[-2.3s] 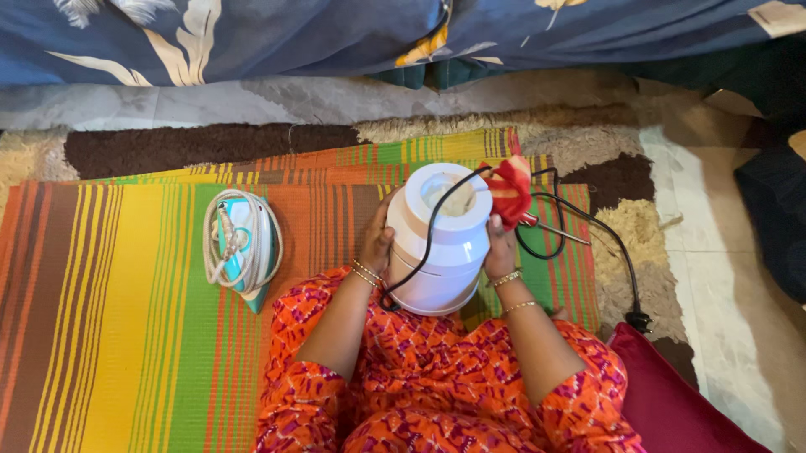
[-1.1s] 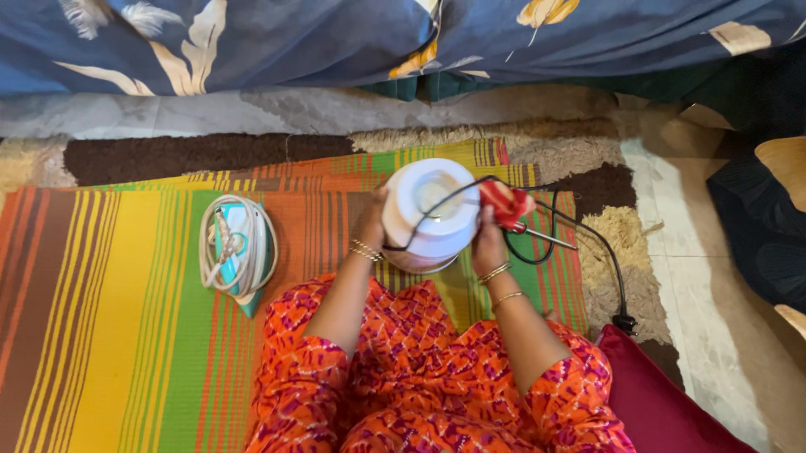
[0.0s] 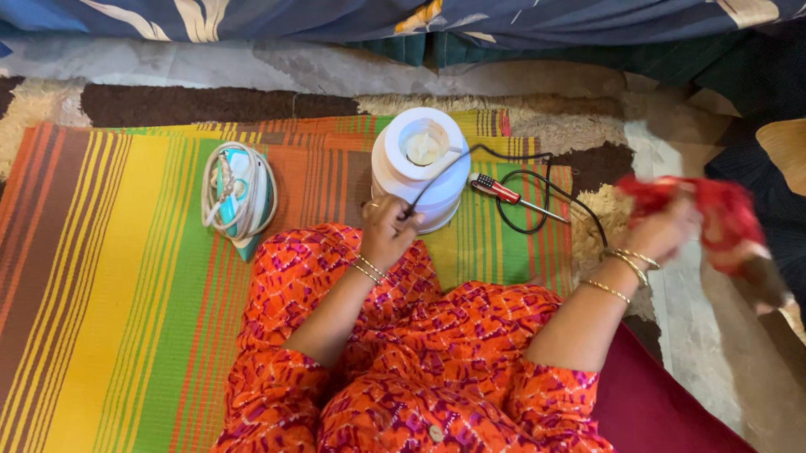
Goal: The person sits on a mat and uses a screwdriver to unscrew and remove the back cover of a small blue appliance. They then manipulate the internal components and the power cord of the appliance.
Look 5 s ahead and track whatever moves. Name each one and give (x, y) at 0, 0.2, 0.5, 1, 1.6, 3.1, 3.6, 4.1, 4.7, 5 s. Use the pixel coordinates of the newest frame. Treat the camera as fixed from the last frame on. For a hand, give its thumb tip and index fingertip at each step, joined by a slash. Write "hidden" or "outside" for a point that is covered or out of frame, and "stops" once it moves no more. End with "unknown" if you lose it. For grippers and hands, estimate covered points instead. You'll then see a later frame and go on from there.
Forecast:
red patterned cloth: (715, 224) (598, 214) (575, 225) (569, 225) (533, 229) (711, 353) (513, 312) (577, 309) (598, 303) (453, 294)
black power cord with plug: (523, 174) (516, 176) (499, 185) (489, 184) (487, 182) (535, 255) (445, 287) (337, 229) (271, 136) (332, 240)
left hand: (422, 217)/(407, 218) (444, 236)/(431, 225) (436, 235)/(432, 231) (411, 224)/(417, 222) (413, 233)/(420, 228) (328, 180)/(338, 181) (461, 327)/(460, 303) (75, 205)/(114, 245) (71, 202)/(118, 222) (384, 254)/(400, 247)
right hand: (674, 185)/(673, 182) (557, 185)/(558, 189) (493, 206)/(510, 196) (496, 212)/(512, 200) (503, 193)/(508, 192) (690, 340)/(688, 334) (490, 314)/(502, 303) (572, 294)/(577, 279) (587, 286)/(593, 284) (435, 304)/(444, 288)

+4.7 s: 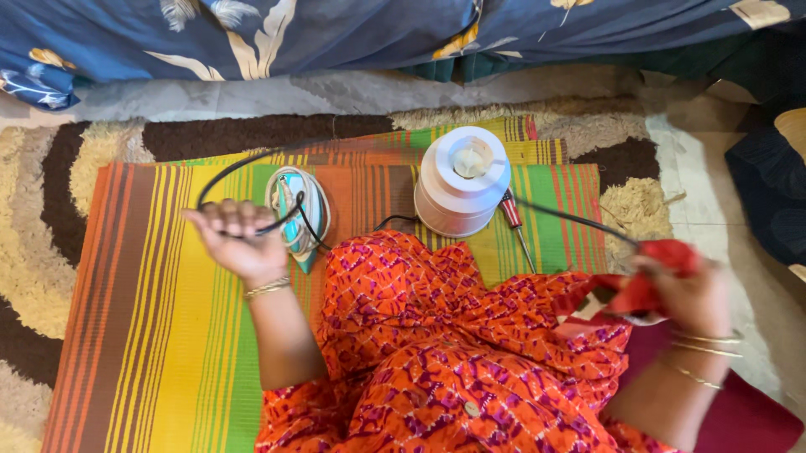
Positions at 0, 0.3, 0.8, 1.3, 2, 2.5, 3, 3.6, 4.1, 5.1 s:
red patterned cloth: (649, 277) (512, 276) (534, 271) (542, 280) (534, 252) (551, 274) (597, 334) (579, 385) (520, 304) (456, 204)
black power cord with plug: (340, 148) (395, 237) (391, 200) (381, 226) (389, 225) (403, 236) (540, 286) (549, 363) (362, 273) (357, 189)
left hand: (187, 215)/(224, 230) (452, 240)/(463, 235) (463, 254)/(449, 255) (429, 230)/(433, 237) (415, 230)/(410, 232) (470, 259)/(441, 239) (525, 298)/(525, 292) (540, 384)/(570, 326) (486, 283)/(506, 243) (401, 158)/(426, 151)
right hand: (636, 262)/(641, 260) (496, 286)/(502, 272) (523, 262)/(512, 244) (546, 236)/(535, 228) (562, 216)/(548, 218) (573, 240)/(557, 238) (616, 338)/(613, 293) (570, 387)/(578, 344) (502, 309)/(508, 294) (447, 197)/(445, 183)

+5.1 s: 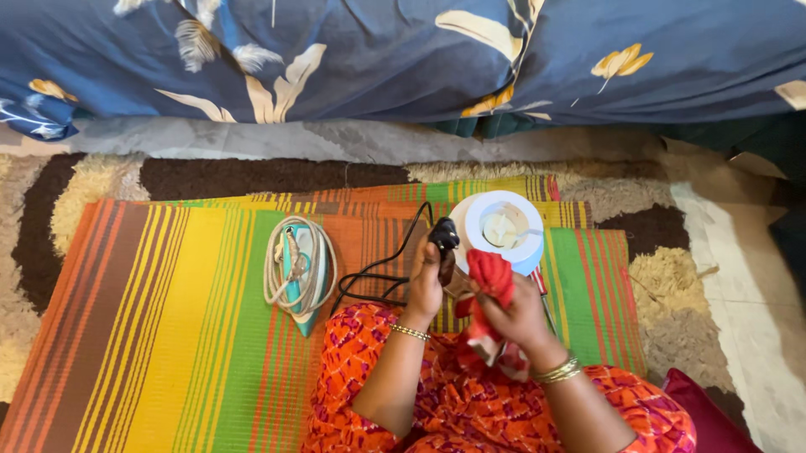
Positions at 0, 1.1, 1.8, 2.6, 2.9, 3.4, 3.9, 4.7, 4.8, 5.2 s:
red patterned cloth: (490, 302) (494, 280) (479, 287) (477, 294) (484, 295) (493, 300) (490, 317) (499, 292) (498, 294) (491, 304)
left hand: (429, 247)/(453, 233) (462, 269)/(471, 240) (454, 261)/(457, 241) (455, 264)/(451, 237) (467, 276)/(466, 251) (473, 279)/(479, 255) (489, 294)/(483, 257) (455, 278)/(481, 251) (454, 278)/(481, 252) (457, 285)/(483, 260)
right hand: (480, 293)/(478, 278) (481, 287)/(479, 271) (472, 310)/(478, 315) (458, 308)/(466, 302) (473, 302)/(482, 297) (478, 290)/(486, 285) (491, 278)/(482, 279) (489, 287)/(488, 276) (478, 292)/(482, 282) (479, 296)/(478, 290)

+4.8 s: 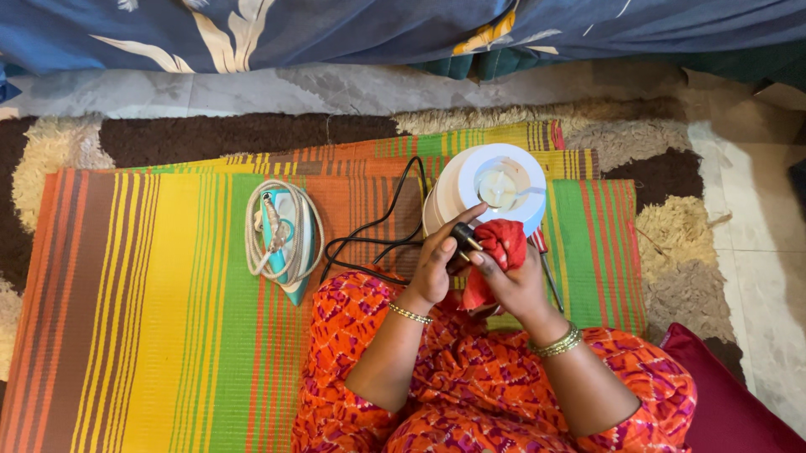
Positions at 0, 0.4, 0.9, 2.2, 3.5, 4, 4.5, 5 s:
red patterned cloth: (497, 255) (489, 265) (489, 265) (498, 258) (563, 277) stops
black power cord with plug: (370, 240) (371, 239) (369, 241) (370, 241) (416, 281) (567, 211) (524, 235) (561, 167)
left hand: (448, 239)/(481, 207) (451, 247)/(482, 216) (402, 220)/(444, 211) (467, 246)/(486, 222) (550, 356)/(569, 332) (412, 234)/(393, 208) (407, 220)/(409, 217) (550, 327)/(557, 278)
right hand: (476, 253)/(481, 241) (478, 256)/(476, 249) (477, 251)/(480, 249) (480, 251)/(487, 239) (497, 286)/(491, 271) outside (748, 188)/(737, 189) (672, 165)/(686, 158)

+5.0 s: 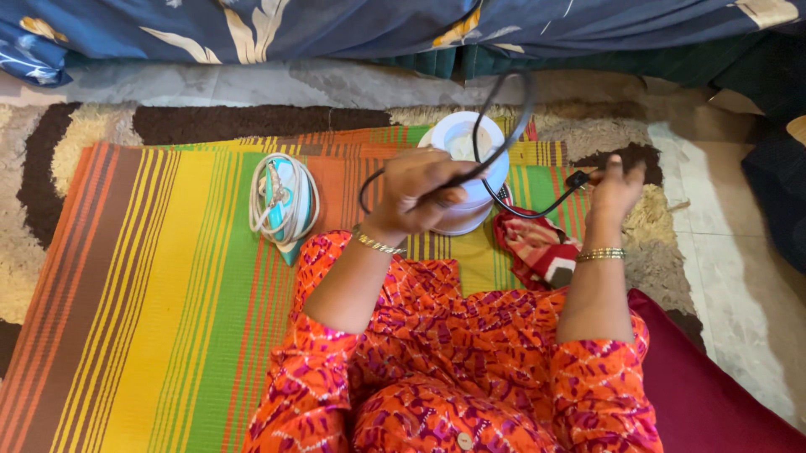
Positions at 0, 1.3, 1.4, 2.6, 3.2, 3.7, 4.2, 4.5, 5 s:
white mixer grinder base: (463, 172) (463, 172) (463, 172) (453, 180) stops
black power cord with plug: (506, 138) (550, 177) (542, 174) (523, 139) (515, 182) (483, 211) (470, 224) (438, 275) (415, 195)
left hand: (464, 198)/(474, 172) (471, 228)/(465, 196) (466, 221)/(455, 192) (426, 140)/(426, 139) (413, 142)/(422, 133) (411, 177)/(400, 157) (465, 250)/(462, 224) (430, 217)/(428, 222) (397, 199)/(383, 193)
right hand: (612, 157)/(625, 153) (507, 186)/(504, 179) (501, 184)/(495, 175) (504, 161)/(534, 133) (511, 186)/(520, 189) (474, 219)/(486, 233) (467, 218)/(474, 232) (517, 200)/(518, 201) (488, 221)/(491, 220)

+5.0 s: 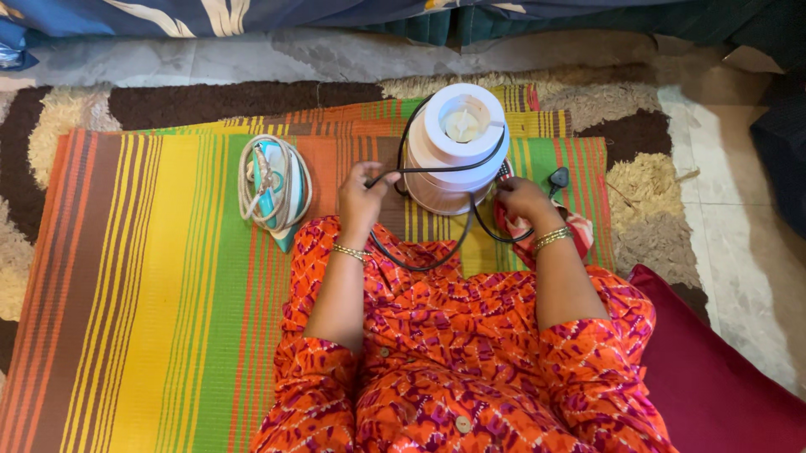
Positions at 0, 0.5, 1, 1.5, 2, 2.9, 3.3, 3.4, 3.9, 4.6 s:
white mixer grinder base: (455, 150) (455, 150) (455, 150) (455, 150) (460, 150) (461, 150) (459, 149) (458, 150) (471, 128) (452, 136)
black power cord with plug: (416, 170) (392, 146) (397, 115) (442, 82) (511, 129) (496, 171) (492, 170) (491, 171) (464, 172) (424, 162)
left hand: (397, 176)/(380, 169) (369, 140)/(357, 157) (384, 96)/(386, 110) (410, 82)/(414, 86) (459, 92)/(442, 93) (459, 83)/(439, 93) (459, 84)/(435, 94) (459, 84)/(435, 94) (434, 135)/(426, 113) (408, 163)/(401, 156)
right hand: (495, 192)/(499, 189) (472, 206)/(475, 201) (429, 234)/(424, 210) (459, 181)/(459, 128) (514, 130)/(517, 125) (495, 167)/(500, 176) (485, 172)/(490, 182) (482, 173)/(490, 184) (458, 181)/(452, 188) (491, 144)/(505, 131)

